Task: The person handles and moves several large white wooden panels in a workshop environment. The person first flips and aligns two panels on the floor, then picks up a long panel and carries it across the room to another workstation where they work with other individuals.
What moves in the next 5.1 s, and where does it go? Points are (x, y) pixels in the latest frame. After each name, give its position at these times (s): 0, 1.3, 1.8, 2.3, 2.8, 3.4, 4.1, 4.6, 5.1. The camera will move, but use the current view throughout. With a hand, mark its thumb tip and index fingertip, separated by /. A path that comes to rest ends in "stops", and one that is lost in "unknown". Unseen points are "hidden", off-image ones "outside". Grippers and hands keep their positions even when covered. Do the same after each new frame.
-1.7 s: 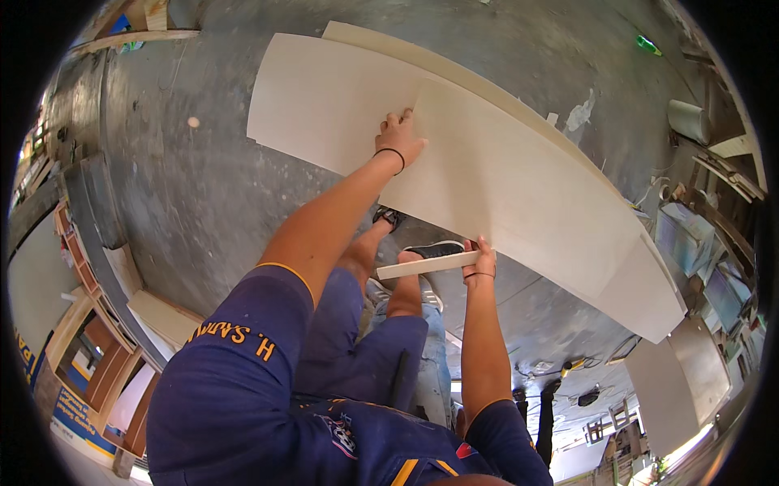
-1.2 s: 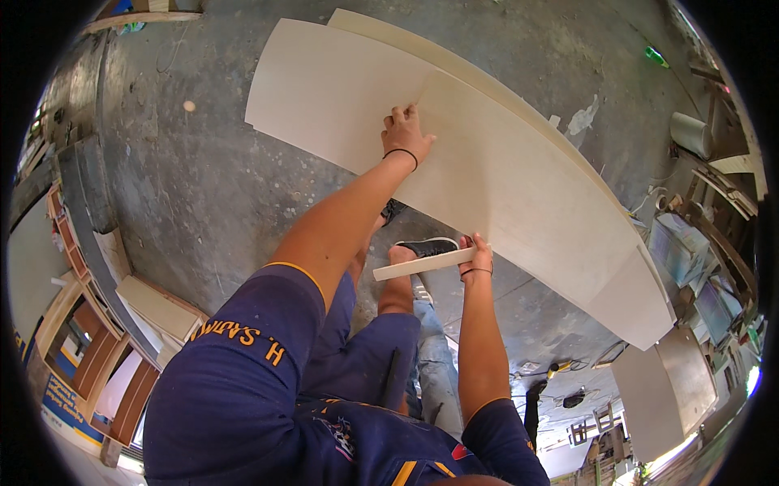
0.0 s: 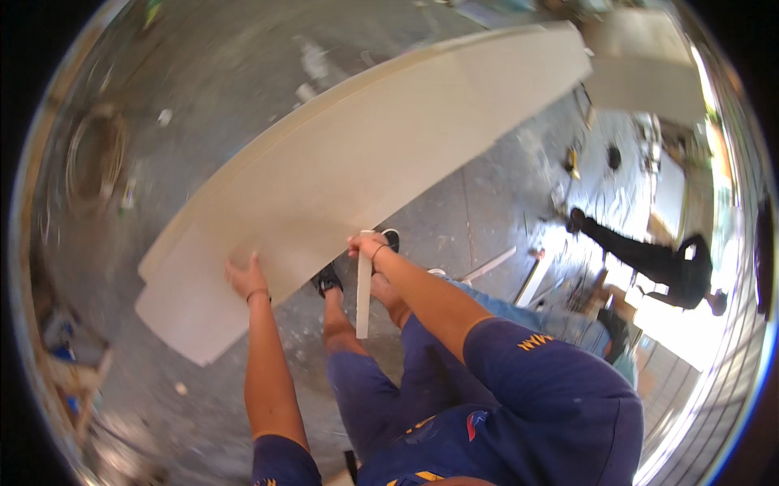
narrow white wooden strip: (364, 286) (465, 113) (464, 116) (469, 132) (464, 121) (457, 108) (456, 106) (456, 103) (458, 97)
left hand: (252, 257)/(225, 261) (366, 143)/(297, 133) (361, 141)/(291, 133) (362, 136)/(302, 136) (357, 314)/(324, 288) (362, 302)/(338, 288) stops
right hand: (344, 241)/(346, 244) (499, 148)/(485, 146) (488, 153)/(483, 152) (485, 170)/(487, 171) (486, 154)/(491, 153) (474, 149)/(483, 148) (465, 145)/(479, 145) (466, 146)/(479, 144) (470, 146)/(476, 131)

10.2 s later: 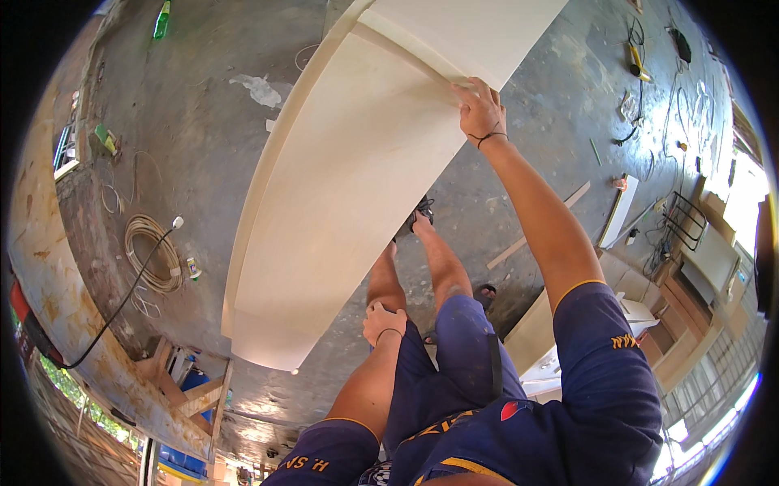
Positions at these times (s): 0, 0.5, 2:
narrow white wooden strip: (416, 46) (417, 48) (426, 86)
long white wooden panel: (387, 100) (387, 100) (390, 127)
right hand: (466, 107)/(454, 88) (465, 105)/(461, 85) (464, 108)/(485, 64)

